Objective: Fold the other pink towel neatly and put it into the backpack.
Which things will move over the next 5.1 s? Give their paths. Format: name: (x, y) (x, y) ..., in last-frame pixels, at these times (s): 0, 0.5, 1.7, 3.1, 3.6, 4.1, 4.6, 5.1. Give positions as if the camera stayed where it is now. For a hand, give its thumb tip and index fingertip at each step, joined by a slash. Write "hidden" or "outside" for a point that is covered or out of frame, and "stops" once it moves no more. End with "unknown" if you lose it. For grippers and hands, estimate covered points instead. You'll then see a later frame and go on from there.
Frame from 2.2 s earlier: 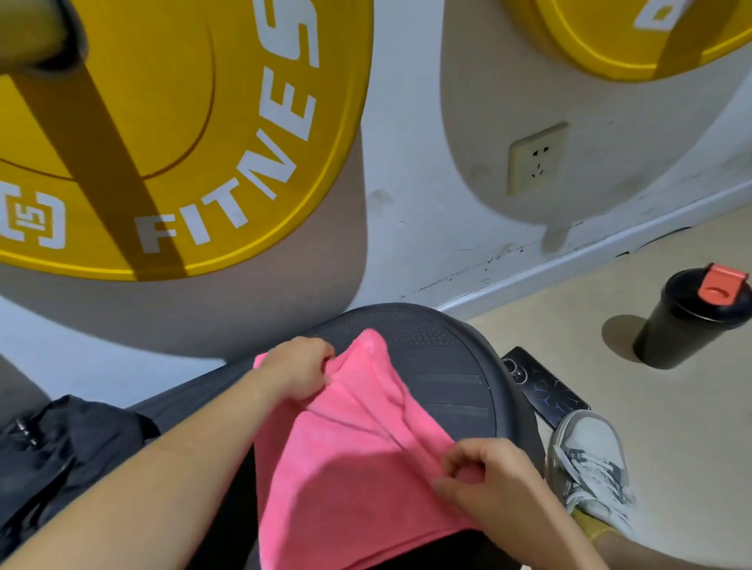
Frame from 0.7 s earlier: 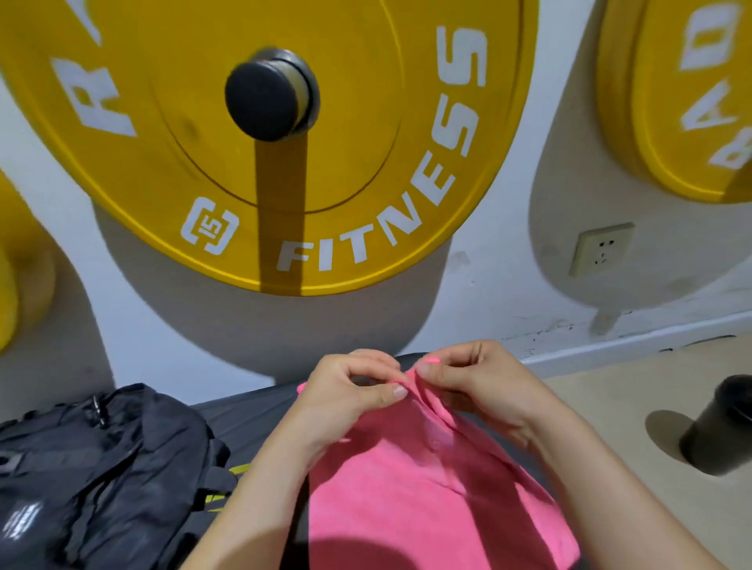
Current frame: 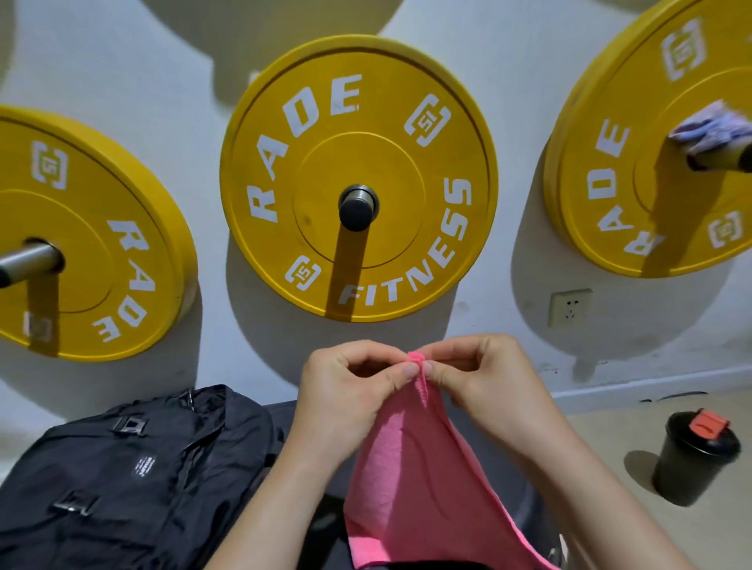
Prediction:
pink towel: (421, 482) (410, 494) (455, 519) (398, 468) (394, 458) stops
left hand: (416, 367)/(416, 360) (432, 371)/(398, 387) (245, 485)/(215, 488) (322, 389)/(323, 392) (335, 465)/(340, 455) (321, 548)/(331, 527) (317, 568)/(332, 552) (313, 556)/(332, 536)
right hand: (415, 363)/(406, 358) (413, 361)/(411, 370) (581, 290)/(575, 320) (438, 366)/(444, 374) (458, 448)/(462, 444) (482, 509)/(470, 491) (504, 506)/(486, 509) (409, 542)/(397, 509)

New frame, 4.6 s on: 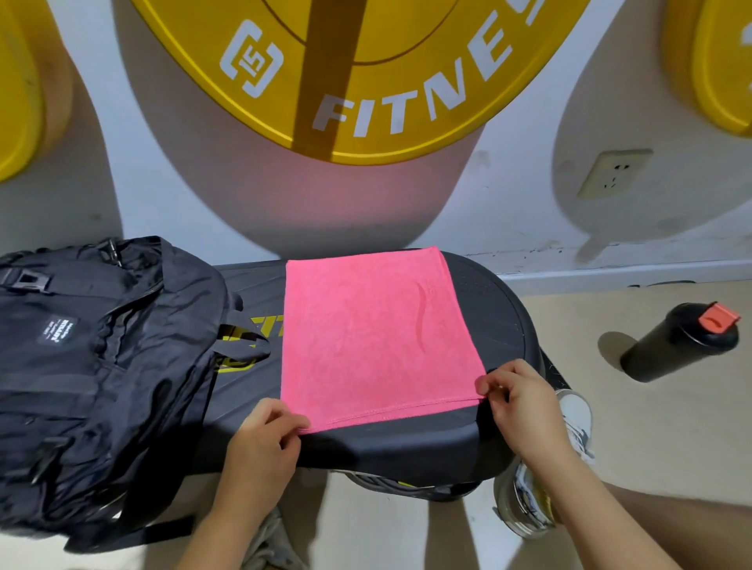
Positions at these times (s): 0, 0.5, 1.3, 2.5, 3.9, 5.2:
pink towel: (376, 338) (376, 336) (382, 334) (384, 339) (396, 332) (393, 333)
left hand: (286, 441)/(303, 430) (280, 432)/(302, 417) (286, 286)/(294, 278) (339, 250)/(335, 234) (396, 406)/(397, 390) (363, 418)/(375, 417)
right hand: (497, 392)/(478, 395) (392, 428)/(381, 394) (305, 396)/(317, 410) (361, 384)/(350, 388) (441, 387)/(444, 386) (395, 439)/(409, 416)

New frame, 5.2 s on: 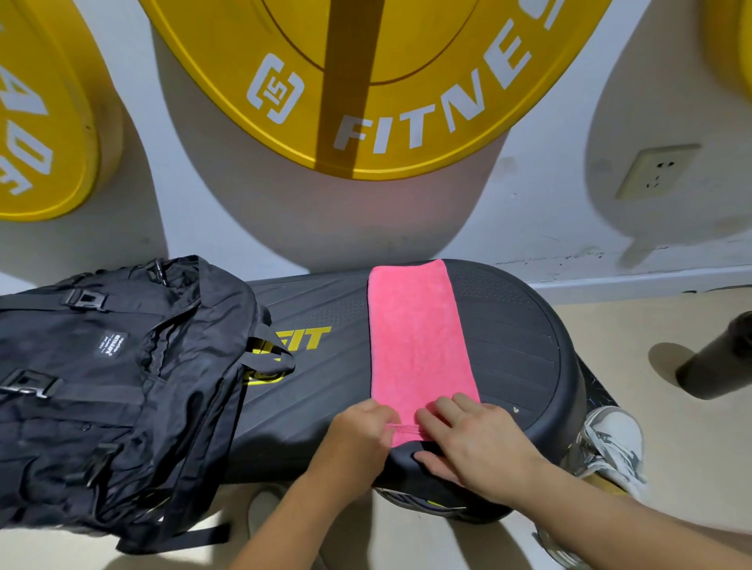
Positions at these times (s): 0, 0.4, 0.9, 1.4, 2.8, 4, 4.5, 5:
pink towel: (418, 347) (420, 345) (416, 355) (422, 415) (421, 378) (407, 368) (409, 380) (416, 426)
left hand: (388, 433)/(400, 432) (383, 414)/(397, 405) (399, 431)/(425, 406) (406, 490)/(423, 482) (426, 379)/(417, 356) (383, 430)/(406, 400) (392, 424)/(399, 401) (389, 414)/(376, 429)
right hand: (421, 456)/(435, 433) (444, 432)/(437, 427) (454, 441)/(437, 433) (467, 491)/(443, 485) (425, 324)/(426, 324) (415, 446)/(417, 386) (451, 425)/(419, 406) (447, 403)/(455, 407)

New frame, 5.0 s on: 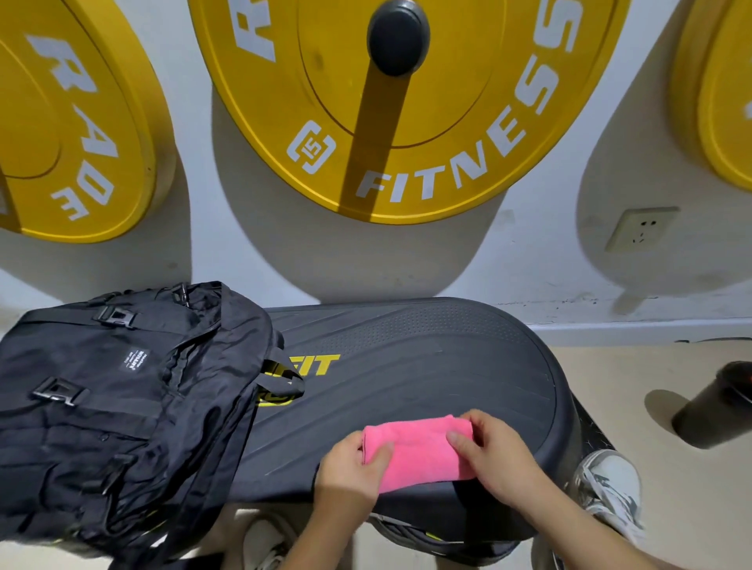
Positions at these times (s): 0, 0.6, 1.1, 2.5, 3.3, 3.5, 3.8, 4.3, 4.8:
pink towel: (418, 452) (406, 437) (412, 434) (138, 486) (249, 373) (242, 372) (171, 352) (148, 345) (171, 358)
black backpack: (129, 405) (129, 405) (129, 405) (129, 405) (147, 411) (164, 410) (154, 418) (165, 413) (157, 411)
left hand: (393, 440)/(379, 455) (423, 485)/(432, 454) (420, 471)/(426, 457) (139, 395)/(164, 334) (181, 373)/(183, 376) (74, 332)/(91, 333) (43, 339)/(34, 347) (77, 319)/(84, 324) (163, 366)/(123, 326)
right hand: (448, 431)/(455, 436) (441, 420)/(445, 400) (472, 482)/(430, 432) (235, 413)/(249, 373) (266, 365)/(247, 375) (265, 367)/(243, 374) (201, 348)/(183, 349) (180, 357)/(154, 323) (237, 359)/(251, 331)

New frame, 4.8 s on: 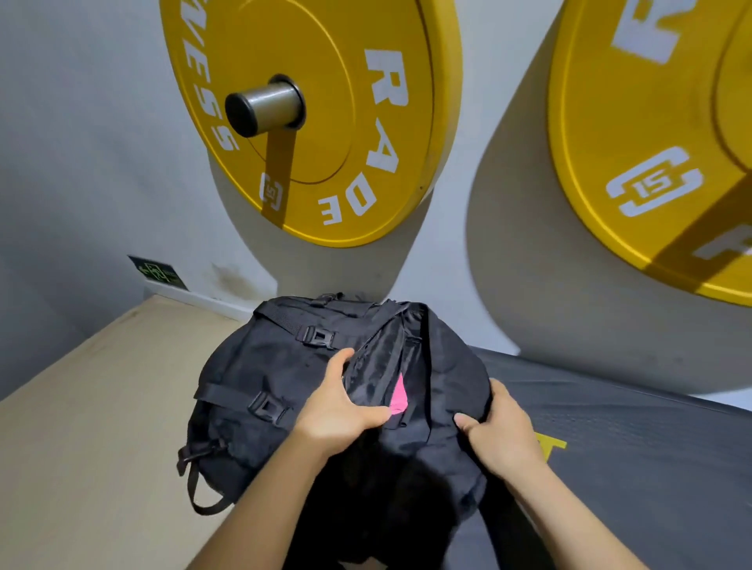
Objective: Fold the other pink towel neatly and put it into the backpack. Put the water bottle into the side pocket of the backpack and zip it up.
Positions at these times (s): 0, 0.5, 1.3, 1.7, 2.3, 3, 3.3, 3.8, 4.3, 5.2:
black backpack: (341, 417) (503, 385) (607, 375) (567, 413) (452, 345) (452, 345) (452, 345) (452, 345) (616, 432) (730, 523)
left hand: (394, 406)/(358, 344) (599, 275)/(512, 55) outside/(711, 55) (599, 258)/(570, 212) outside outside unknown
right hand: (457, 415)/(472, 383) (500, 102)/(473, 8) outside outside unknown

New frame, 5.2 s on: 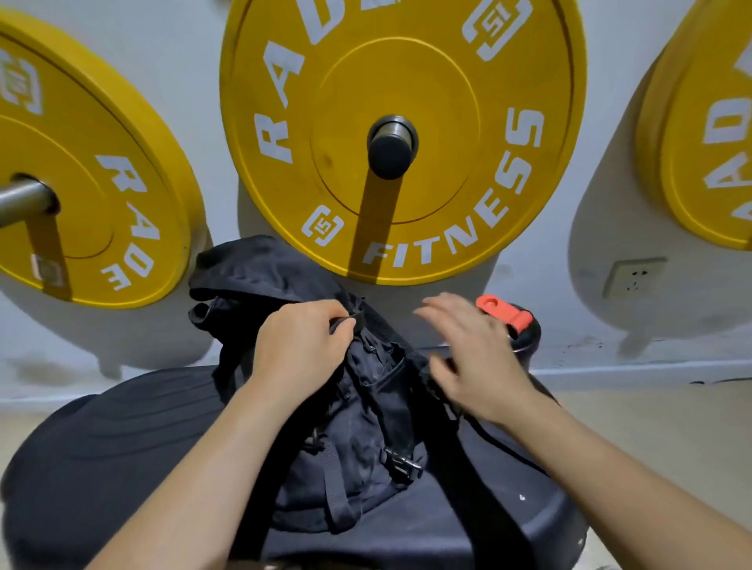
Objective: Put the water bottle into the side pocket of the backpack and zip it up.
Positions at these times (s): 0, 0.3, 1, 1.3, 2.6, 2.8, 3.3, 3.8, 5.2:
black backpack: (329, 405) (316, 407) (282, 417) (299, 421) (301, 440) (292, 443) (282, 443) (284, 447) (292, 442)
black shaker bottle with orange cap: (513, 338) (513, 338) (513, 338) (497, 361) (367, 370) (356, 357) (320, 390) (305, 405) (298, 436)
left hand: (351, 310)/(347, 319) (286, 312)/(308, 303) (297, 434)/(296, 408) (340, 453)/(311, 433) (325, 466)/(312, 449) (330, 475)/(316, 468) (334, 465)/(318, 454) (268, 442)/(287, 435) (280, 422)/(295, 409)
right hand: (432, 353)/(418, 308) (391, 395)/(380, 397) (342, 425)/(333, 426) (492, 380)/(520, 361) (395, 309)/(418, 331) (366, 301)/(420, 287) (351, 355)/(338, 287) (333, 367)/(323, 310) (336, 399)/(333, 338)

